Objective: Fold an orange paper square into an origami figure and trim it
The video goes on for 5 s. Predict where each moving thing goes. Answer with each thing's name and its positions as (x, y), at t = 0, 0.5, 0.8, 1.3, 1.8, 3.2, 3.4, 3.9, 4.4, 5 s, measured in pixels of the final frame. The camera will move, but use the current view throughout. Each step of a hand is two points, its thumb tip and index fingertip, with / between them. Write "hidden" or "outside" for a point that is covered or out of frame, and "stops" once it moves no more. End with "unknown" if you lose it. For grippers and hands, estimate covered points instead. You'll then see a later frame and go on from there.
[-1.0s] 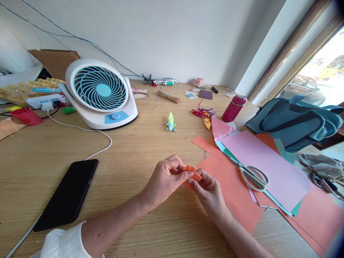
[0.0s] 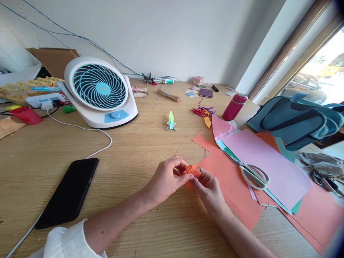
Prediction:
folded orange origami paper: (192, 172) (192, 173) (191, 172) (192, 174) (187, 174) (186, 175) (189, 174) (185, 170) (185, 169) (192, 173)
left hand: (193, 175)/(189, 174) (191, 172)/(185, 177) (190, 168)/(183, 177) (192, 168)/(190, 172) (193, 172)/(184, 179) unknown
right hand: (189, 174)/(188, 178) (189, 175)/(187, 180) (189, 174)/(189, 180) (188, 175)/(189, 181) (185, 178)/(187, 186) (186, 176)/(186, 184) (187, 174)/(187, 181) (187, 175)/(184, 175) (188, 174)/(188, 175) (189, 175)/(191, 180)

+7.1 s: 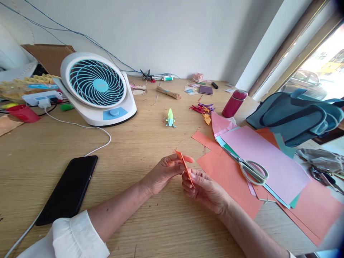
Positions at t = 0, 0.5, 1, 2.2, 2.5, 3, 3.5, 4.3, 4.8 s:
folded orange origami paper: (185, 168) (187, 158) (182, 164) (185, 176) (182, 172) (183, 170) (186, 185) (186, 212) (191, 189)
left hand: (187, 166)/(191, 164) (183, 156)/(186, 159) (186, 160)/(182, 163) (190, 168)/(186, 164) (188, 163)/(182, 159) (177, 153)/(184, 159) (191, 170)/(189, 174) (187, 166)/(186, 173) (188, 169)/(192, 174)
right hand: (191, 174)/(189, 182) (189, 167)/(192, 172) (187, 169)/(188, 172) (197, 161)/(194, 163) (188, 168)/(186, 170) (189, 168)/(188, 169) (188, 172)/(190, 169) (189, 215)/(186, 198) (200, 194)/(194, 193)

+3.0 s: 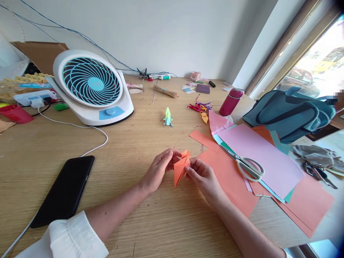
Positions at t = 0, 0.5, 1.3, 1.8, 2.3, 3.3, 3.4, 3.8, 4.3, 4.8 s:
folded orange origami paper: (181, 168) (184, 183) (184, 209) (188, 186) (185, 164) (189, 188) (189, 188) (190, 194) stops
left hand: (175, 151)/(182, 157) (189, 168)/(186, 172) (184, 164)/(184, 171) (185, 167)/(190, 172) (180, 162)/(182, 159) (182, 180)/(187, 182) (182, 181)/(187, 185) (185, 188)/(185, 193) stops
right hand: (186, 166)/(186, 168) (185, 170)/(188, 167) (187, 212)/(184, 196) (197, 191)/(191, 191) (185, 167)/(186, 162) (197, 191)/(192, 188) (197, 192)/(192, 188) (195, 192)/(195, 192) (195, 191)/(196, 193) (198, 192)/(195, 195)

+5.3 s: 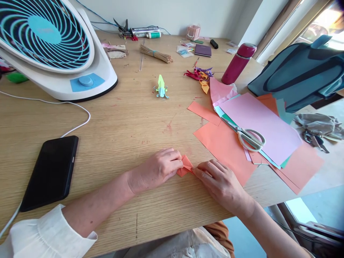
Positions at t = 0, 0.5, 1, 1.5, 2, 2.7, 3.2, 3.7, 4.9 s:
folded orange origami paper: (184, 166) (185, 166) (184, 165) (184, 166) (184, 164) (183, 164) (189, 167) (192, 171) (190, 171)
left hand: (180, 166)/(183, 170) (174, 172)/(185, 168) (172, 174)/(186, 166) (174, 177)/(185, 166) (178, 186)/(189, 169) (191, 195)/(196, 171) (187, 170)/(191, 174) (189, 170)/(191, 173) (186, 169)/(187, 175)
right hand: (201, 176)/(193, 172) (204, 181)/(191, 173) (197, 183)/(188, 168) (198, 188)/(192, 168) (199, 189)/(195, 168) (209, 186)/(201, 174) (201, 174)/(196, 173) (199, 172)/(198, 179) (197, 169)/(197, 176)

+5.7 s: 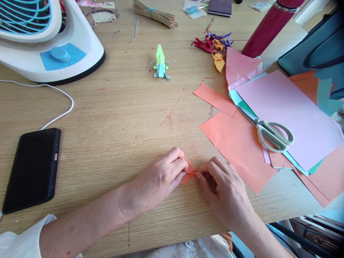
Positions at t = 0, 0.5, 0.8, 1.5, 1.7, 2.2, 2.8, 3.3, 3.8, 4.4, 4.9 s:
left hand: (184, 171)/(185, 180) (185, 170)/(184, 180) (188, 170)/(185, 176) (190, 167)/(185, 173) (189, 166)/(185, 173) (188, 167)/(186, 173) (186, 167)/(183, 171) (188, 168)/(184, 169) (182, 165)/(185, 164) (184, 164)/(186, 164) (185, 165)/(186, 164)
right hand: (201, 171)/(201, 180) (201, 172)/(200, 180) (202, 173)/(201, 179) (209, 191)/(196, 177) (207, 192)/(194, 175) (205, 189)/(194, 172) (204, 189)/(194, 174) (204, 191)/(193, 173) (199, 193)/(193, 173) (200, 191)/(193, 174) (198, 192)/(190, 173)

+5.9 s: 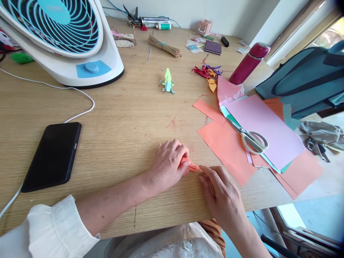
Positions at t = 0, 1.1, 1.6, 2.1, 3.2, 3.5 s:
left hand: (187, 161)/(186, 160) (186, 169)/(187, 168) (186, 165)/(185, 167) (186, 168)/(188, 165) (193, 153)/(185, 157) (193, 153)/(181, 157)
right hand: (204, 179)/(197, 171) (194, 169)/(192, 172) (196, 168)/(198, 174) (199, 169)/(195, 173) (187, 158)/(192, 165) (187, 159)/(189, 164)

